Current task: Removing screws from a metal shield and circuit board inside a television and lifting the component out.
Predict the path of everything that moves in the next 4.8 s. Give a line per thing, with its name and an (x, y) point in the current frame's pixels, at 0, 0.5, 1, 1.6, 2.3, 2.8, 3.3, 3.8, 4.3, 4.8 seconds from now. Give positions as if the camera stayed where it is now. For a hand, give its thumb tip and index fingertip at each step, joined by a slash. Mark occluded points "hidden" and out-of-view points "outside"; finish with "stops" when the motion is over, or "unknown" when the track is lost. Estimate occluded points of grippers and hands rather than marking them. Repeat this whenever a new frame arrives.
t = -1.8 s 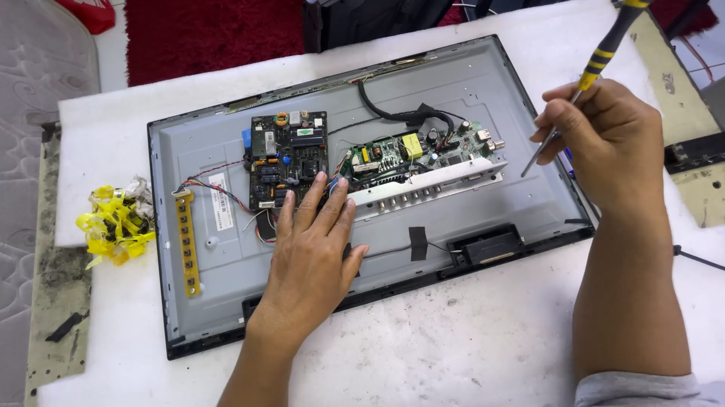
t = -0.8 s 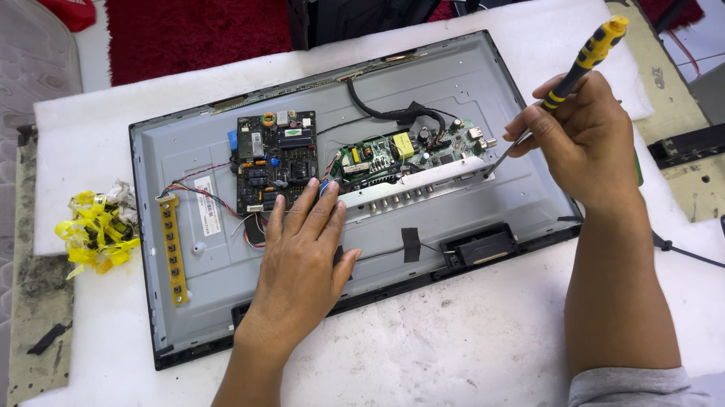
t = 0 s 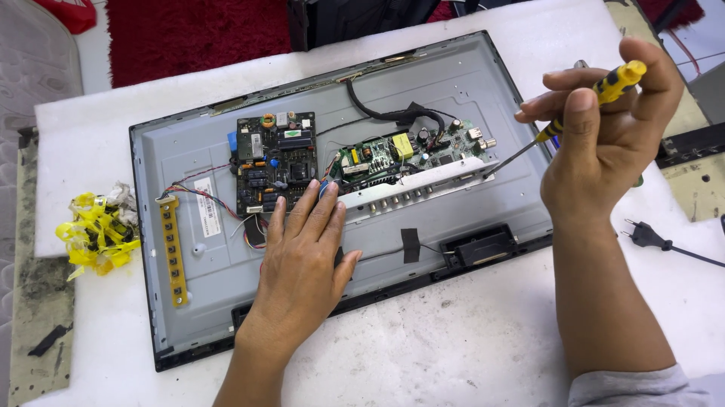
yellow and black screwdriver: (557, 127) (558, 126) (562, 114) (558, 111) (558, 122) (561, 114) (566, 111) (571, 114) (575, 115) (563, 110)
left hand: (358, 251)/(343, 204) (359, 251)/(344, 202) (360, 252)/(344, 203) (362, 252)/(345, 202) (363, 253)/(345, 202) (363, 254)/(345, 203) (353, 240)/(339, 194) (352, 234)/(342, 203) (354, 236)/(345, 207) (358, 239)/(349, 210)
right hand: (586, 87)/(624, 55) (584, 90)/(570, 89) (649, 49)/(581, 76) (660, 52)/(606, 52) (651, 59)/(634, 62) (644, 64)/(600, 67) (665, 57)/(585, 57) (694, 82)/(616, 41) (653, 60)/(624, 65) (651, 63)/(596, 58)

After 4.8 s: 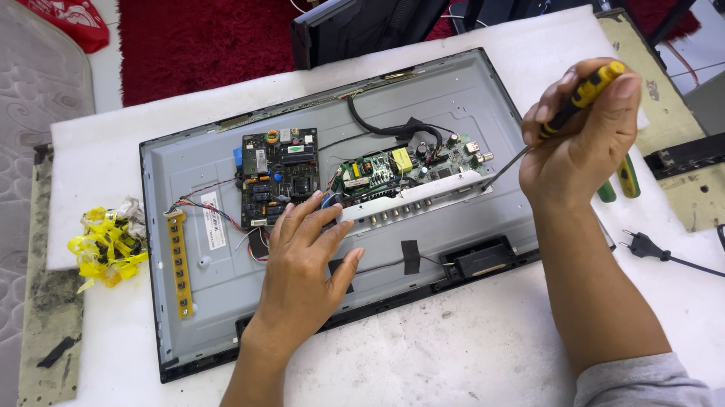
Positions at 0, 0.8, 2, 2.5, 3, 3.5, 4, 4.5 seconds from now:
yellow and black screwdriver: (553, 127) (558, 128) (556, 127) (548, 126) (554, 129) (552, 138) (558, 133) (553, 189)
small black screw: (483, 188) (484, 188) (485, 188) (484, 187) (487, 188) (488, 188) (486, 191) (425, 259)
left hand: (359, 251)/(350, 223) (361, 253)/(352, 223) (364, 254)/(355, 225) (366, 254)/(355, 227) (366, 255)/(357, 226) (367, 255)/(358, 227) (367, 256)/(358, 228) (433, 275)/(409, 236)
right hand: (633, 84)/(582, 78) (629, 88)/(591, 88) (603, 90)/(586, 92) (620, 91)/(556, 87) (630, 94)/(554, 75) (634, 119)/(569, 90) (639, 102)/(562, 98) (655, 151)/(576, 160)

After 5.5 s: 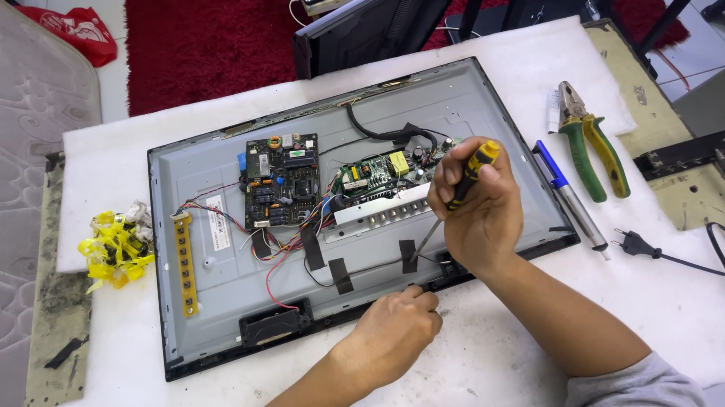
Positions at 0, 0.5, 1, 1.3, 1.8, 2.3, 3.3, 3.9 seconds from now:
yellow and black screwdriver: (455, 202) (436, 194) (351, 205) (343, 204) (342, 202) (337, 202) (311, 188) (338, 202)
small black screw: (420, 296) (420, 315) stops
left hand: (403, 328)/(414, 339) (411, 299)/(399, 307) (320, 234)/(327, 225) (322, 232)/(328, 224) (324, 231)/(328, 225) (325, 234)/(334, 227) (330, 221)/(336, 228) (332, 227)/(344, 228)
right hand: (481, 169)/(460, 161) (469, 180)/(459, 163) (371, 192)/(359, 174) (360, 191)/(348, 172) (358, 187)/(345, 170) (350, 190)/(336, 169) (296, 195)/(294, 166) (349, 181)/(331, 223)

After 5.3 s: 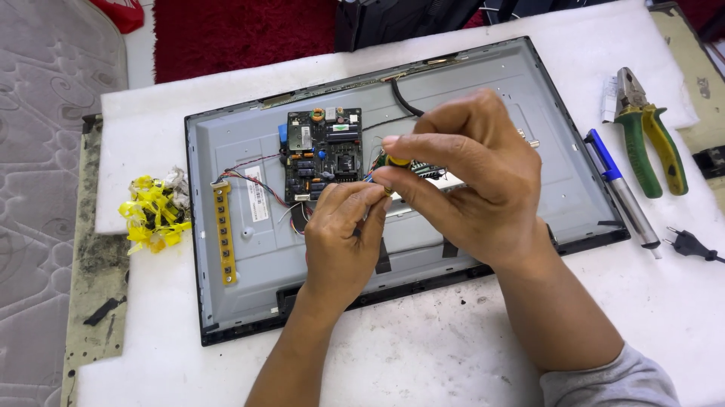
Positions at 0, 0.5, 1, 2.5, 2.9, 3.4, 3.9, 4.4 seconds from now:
yellow and black screwdriver: (395, 161) (396, 183) (397, 175) (406, 168) (399, 161) (401, 165) stops
right hand: (375, 172)/(395, 139) (396, 186)/(382, 172) (383, 189)/(388, 153) (393, 172)/(395, 149) (405, 168)/(410, 117) (403, 173)/(400, 127) (406, 173)/(391, 135) (384, 188)/(381, 135)

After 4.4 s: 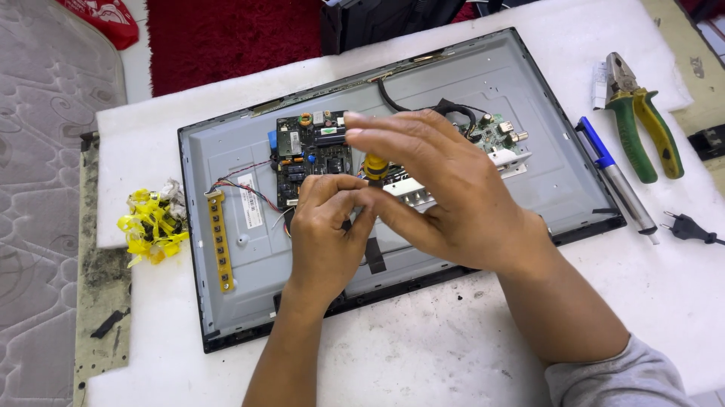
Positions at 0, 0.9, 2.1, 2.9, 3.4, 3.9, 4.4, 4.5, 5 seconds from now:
yellow and black screwdriver: (375, 168) (396, 168) (608, 186) (579, 189) (598, 194) (620, 109) (602, 114) (604, 117) (562, 128)
perforated metal shield bracket: (421, 191) (421, 191) (447, 188) (448, 195) (459, 206) (590, 95) (582, 109) (578, 112) (568, 106)
small black screw: hidden (372, 218) hidden hidden hidden hidden (460, 298) stops
left hand: (374, 196)/(370, 202) (371, 225)/(367, 205) (426, 302)/(440, 310) (431, 305)/(442, 313) (455, 309)/(448, 311) (464, 315)/(450, 304) (413, 229)/(405, 218) (385, 212)/(376, 200) (364, 208)/(357, 190)
right hand: (361, 189)/(352, 138) (377, 175)/(383, 116) (464, 190)/(464, 167) (465, 189)/(473, 176) (484, 210)/(489, 209) (586, 112)/(594, 99) (570, 121)/(578, 120) (564, 119)/(581, 121) (519, 128)/(533, 133)

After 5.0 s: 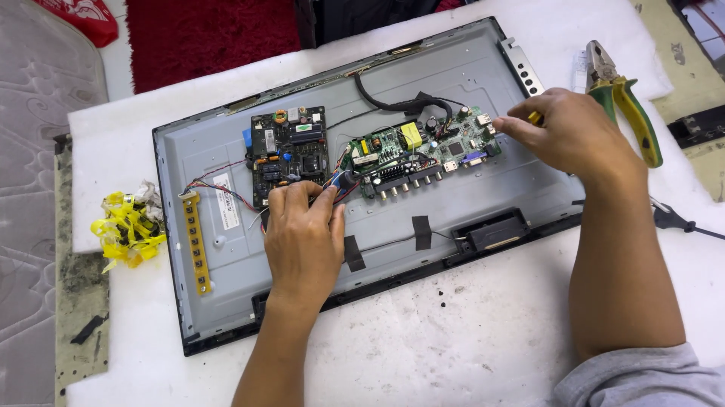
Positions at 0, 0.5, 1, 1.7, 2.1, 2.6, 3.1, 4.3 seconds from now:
yellow and black screwdriver: (537, 119) (524, 117) (498, 139) (499, 140) (498, 142) (498, 145) (501, 111) (492, 170)
thick black cable: (397, 106) (397, 106) (397, 106) (395, 105) (395, 104) (396, 104) (419, 83) (419, 89)
left hand: (340, 206)/(332, 187) (352, 205)/(343, 182) (419, 218)/(394, 174) stops
right hand: (494, 120)/(510, 124) (484, 126)/(501, 112) (431, 127)/(456, 125) (433, 129)/(454, 126) (435, 126)/(455, 127) (438, 126)/(459, 129) (468, 103)/(482, 102) (424, 162)/(425, 152)

